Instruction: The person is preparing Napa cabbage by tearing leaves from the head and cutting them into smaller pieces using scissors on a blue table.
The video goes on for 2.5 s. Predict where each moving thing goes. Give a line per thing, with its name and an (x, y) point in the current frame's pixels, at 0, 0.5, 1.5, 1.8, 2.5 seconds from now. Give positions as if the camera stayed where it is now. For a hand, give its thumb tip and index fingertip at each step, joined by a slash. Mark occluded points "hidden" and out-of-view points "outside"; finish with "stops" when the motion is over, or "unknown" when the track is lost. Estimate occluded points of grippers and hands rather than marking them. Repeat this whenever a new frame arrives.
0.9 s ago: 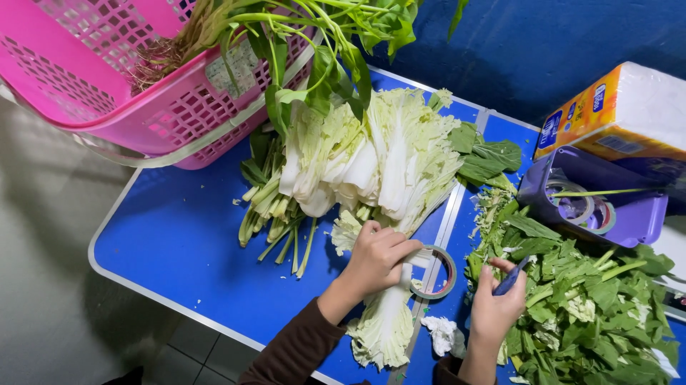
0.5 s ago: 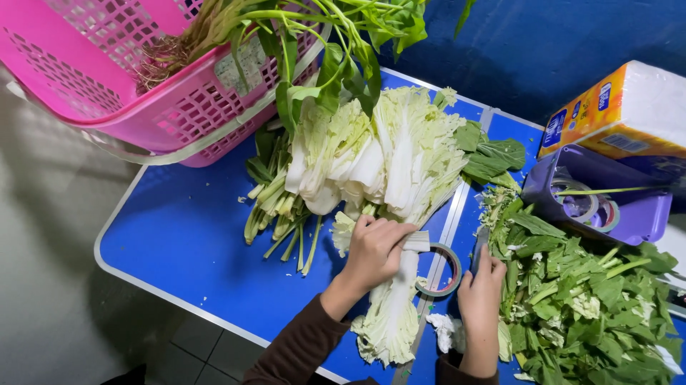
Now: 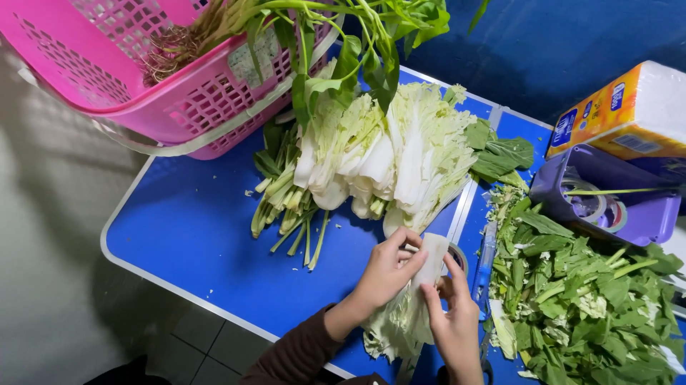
roll of tape: (448, 266) (448, 266) (462, 264) stops
single napa cabbage leaf: hidden hidden hidden (414, 147) (509, 261)
left hand: (427, 252)/(423, 251) (409, 261)/(404, 251) (419, 278)/(410, 256) (415, 273)/(417, 257) (400, 274)/(388, 254)
right hand: (424, 287)/(446, 254) (408, 292)/(423, 262) (445, 267)/(452, 245) (444, 206)/(399, 182) (566, 262)/(580, 244)

